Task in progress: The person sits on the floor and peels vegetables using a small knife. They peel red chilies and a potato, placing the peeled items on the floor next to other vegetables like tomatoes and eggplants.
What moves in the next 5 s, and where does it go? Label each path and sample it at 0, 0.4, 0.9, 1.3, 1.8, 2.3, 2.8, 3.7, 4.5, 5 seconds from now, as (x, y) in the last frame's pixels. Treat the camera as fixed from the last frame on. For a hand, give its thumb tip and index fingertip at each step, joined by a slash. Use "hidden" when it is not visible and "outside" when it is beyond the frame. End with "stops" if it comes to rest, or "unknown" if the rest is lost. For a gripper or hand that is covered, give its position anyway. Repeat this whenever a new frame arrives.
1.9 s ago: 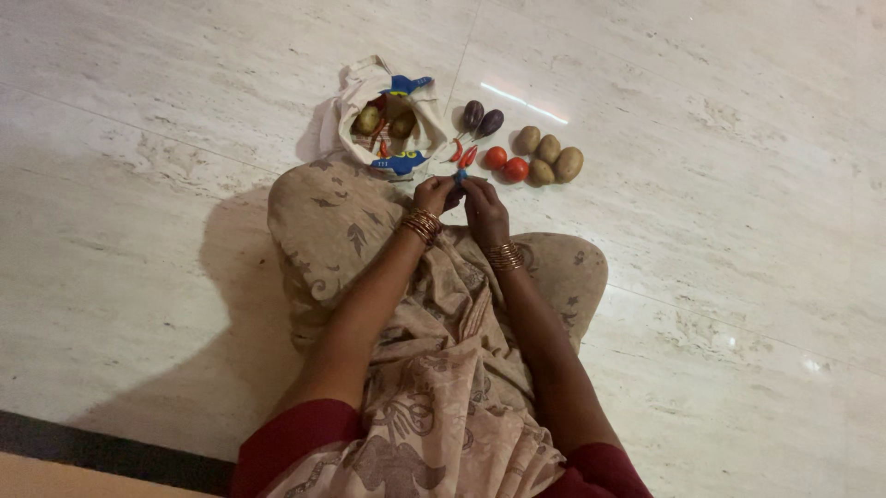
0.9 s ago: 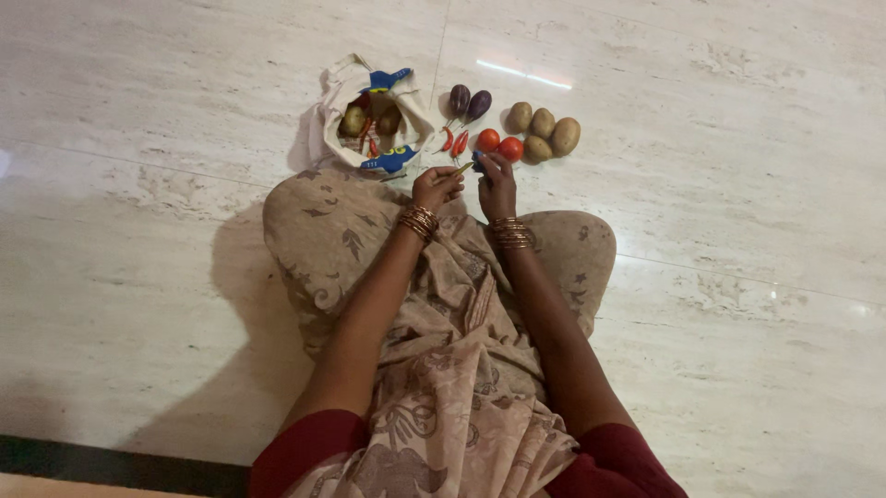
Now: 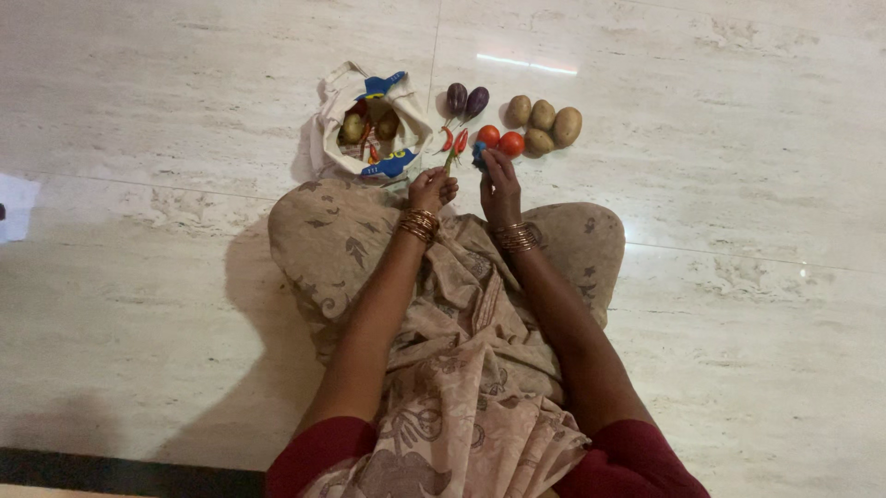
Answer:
small blue scrub cloth: (479, 155) (461, 172) (478, 163) (466, 181) (466, 176) (485, 166) (455, 176) (476, 166) (488, 158) (451, 173)
green chili: (448, 163) (461, 164) (452, 170) (459, 171) (451, 174) (467, 181) (460, 171) (469, 176) (475, 172) (465, 163)
left hand: (445, 168)/(445, 168) (455, 175)/(459, 173) (448, 174)/(451, 171) (453, 181)/(460, 180) (444, 179)/(449, 173) (458, 185)/(463, 179) (451, 176)/(455, 174) (460, 179)/(466, 178) (465, 178)/(469, 175) (457, 169)/(461, 169)
right hand: (488, 173)/(484, 150) (475, 186)/(467, 167) (488, 179)/(485, 156) (481, 187)/(472, 172) (480, 189)/(475, 170) (491, 177)/(493, 163) (471, 191)/(466, 177) (487, 175)/(488, 164) (494, 168)/(496, 153) (468, 189)/(460, 175)

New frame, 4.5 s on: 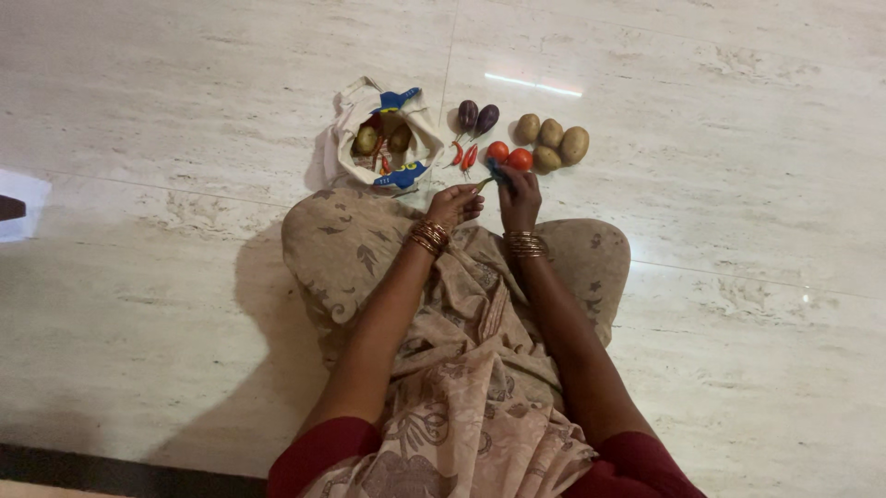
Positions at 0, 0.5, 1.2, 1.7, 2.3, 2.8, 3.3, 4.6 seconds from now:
small blue scrub cloth: (496, 172) (460, 185) (457, 183) (502, 161) (473, 168) (456, 178) (481, 168) (472, 174)
green chili: (482, 185) (472, 177) (468, 174) (482, 176) (480, 180) (475, 170) (468, 171) (471, 182)
left hand: (472, 191)/(475, 189) (464, 183)/(468, 182) (461, 180)/(467, 175) (475, 185)/(480, 180) (473, 185)/(481, 182) (465, 180)/(474, 174) (463, 177)/(470, 171) (470, 188)/(474, 183)
right hand: (502, 182)/(504, 167) (476, 201)/(468, 187) (473, 199)/(464, 184) (507, 172)/(506, 155) (486, 179)/(480, 166) (471, 197)/(460, 181) (491, 182)/(485, 167) (484, 187)/(477, 172)

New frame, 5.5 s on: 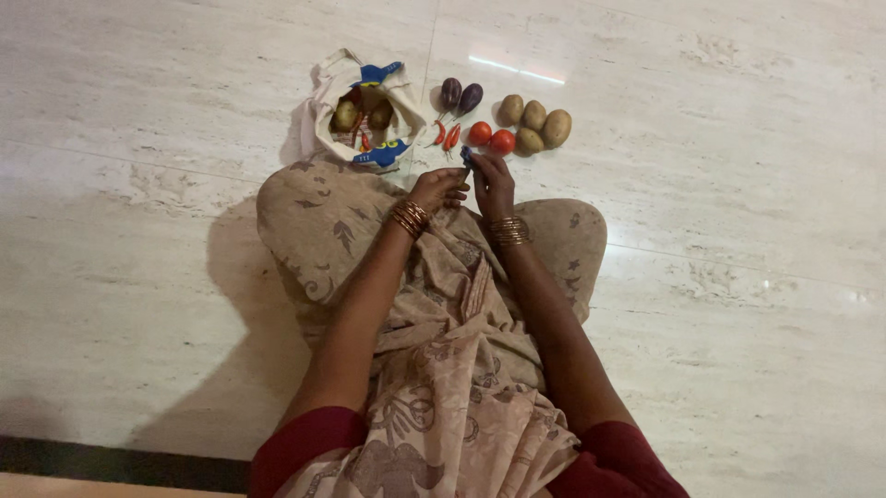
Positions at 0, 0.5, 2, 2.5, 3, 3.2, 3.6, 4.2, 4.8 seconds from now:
small blue scrub cloth: (468, 158) (446, 167) (473, 154) (467, 162) (455, 165) (458, 165) (496, 159) (468, 158) (448, 165)
green chili: (464, 173) (444, 156) (445, 161) (458, 176) (453, 160) stops
left hand: (456, 176)/(463, 173) (435, 164)/(440, 158) (437, 166)/(439, 163) (458, 183)/(460, 176) (441, 170)/(440, 167) (446, 172)/(445, 170) (449, 174)/(445, 171) (453, 175)/(446, 169) (443, 171)/(441, 166)
right hand: (478, 169)/(474, 154) (460, 184)/(451, 168) (482, 171)/(481, 151) (478, 180)/(471, 160) (469, 185)/(462, 166) (468, 181)/(462, 164) (496, 168)/(502, 150) (477, 175)/(472, 158) (460, 184)/(451, 168)

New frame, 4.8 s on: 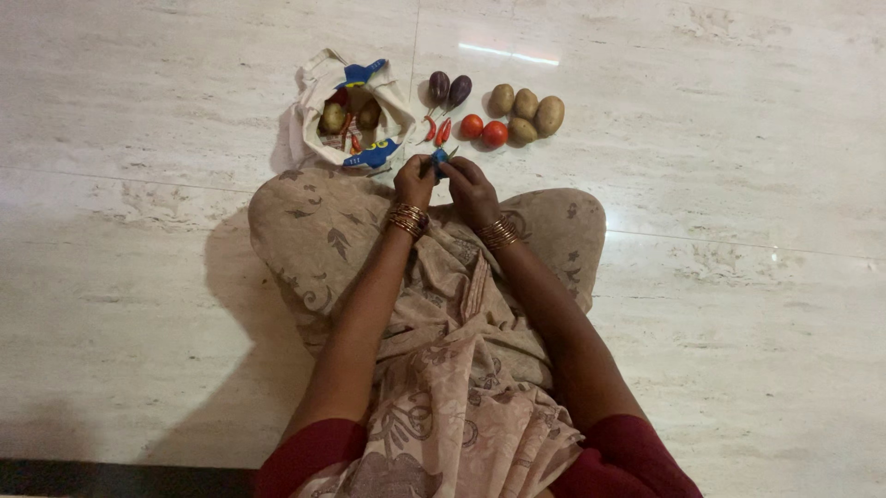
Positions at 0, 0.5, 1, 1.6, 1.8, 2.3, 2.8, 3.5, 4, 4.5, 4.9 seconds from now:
small blue scrub cloth: (440, 160) (481, 149) (440, 159) (457, 150) (438, 159) (478, 146) (440, 159) (434, 166) (471, 152) (441, 163) (471, 146)
left hand: (437, 165)/(436, 161) (442, 166)/(436, 158) (437, 164)/(430, 151) (440, 163)/(431, 151) (439, 166)/(426, 146) (443, 164)/(429, 148) (440, 163)/(428, 146) (436, 166)/(430, 154) stops
right hand: (454, 178)/(443, 163) (485, 161)/(487, 147) (455, 175)/(444, 162) (469, 168)/(464, 149) (457, 176)/(444, 159) (487, 160)/(488, 137) (459, 173)/(449, 155) (453, 180)/(444, 162) (474, 162)/(475, 146) (457, 177)/(450, 157) (473, 165)/(477, 146)

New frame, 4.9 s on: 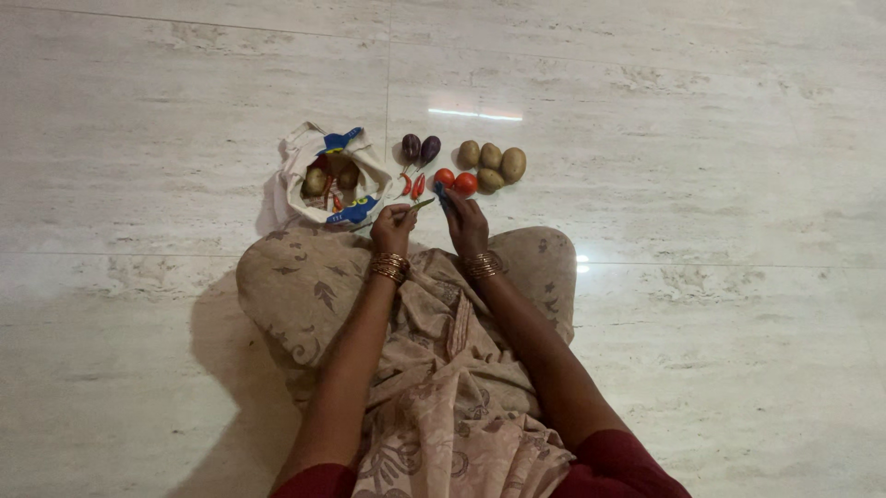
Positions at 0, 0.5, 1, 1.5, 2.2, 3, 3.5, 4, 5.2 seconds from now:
small blue scrub cloth: (442, 194) (414, 215) (418, 217) (443, 204) (438, 195) (440, 193) (410, 205) (412, 211) (436, 220)
right hand: (446, 210)/(447, 193) (429, 228)/(421, 210) (433, 231)/(427, 214) (447, 215)/(449, 201) (441, 208)/(441, 194) (446, 204)/(442, 189) (423, 216)/(415, 203) (426, 220)/(420, 207) (439, 224)/(437, 218)

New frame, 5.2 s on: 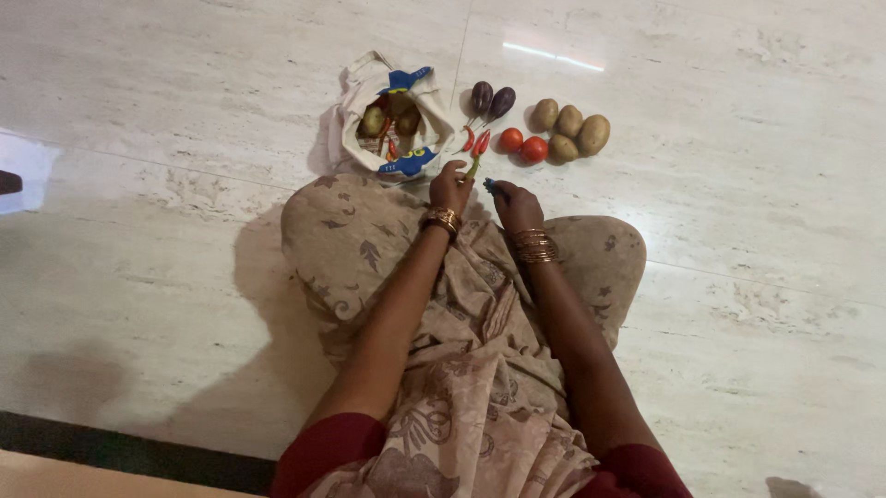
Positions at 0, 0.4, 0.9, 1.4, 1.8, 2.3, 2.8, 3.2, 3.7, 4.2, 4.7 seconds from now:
small blue scrub cloth: (493, 187) (487, 195) (486, 197) (486, 196) (486, 200) (480, 200) (478, 199) (480, 201) (507, 176) (473, 180) (488, 166)
red chili: (383, 134) (383, 134) (383, 134) (383, 134) hidden hidden hidden hidden (458, 155) (482, 166) (470, 167)
left hand: (473, 180)/(463, 164) (468, 174)/(462, 159) (475, 161)/(470, 147) (480, 155)/(477, 143) (392, 129)/(393, 126) (384, 143)/(381, 145) (386, 146)/(380, 144) (395, 125)/(392, 125) (455, 154)/(453, 146) (471, 171)/(475, 167) (468, 168)/(470, 166)
right hand: (495, 193)/(494, 185) (491, 203)/(491, 192) (493, 203)/(490, 194) (493, 204)/(490, 194) (495, 208)/(490, 198) (488, 208)/(484, 198) (488, 207)/(483, 196) (489, 207)/(487, 196) (510, 186)/(512, 170) (487, 192)/(481, 176) (494, 179)/(494, 163)

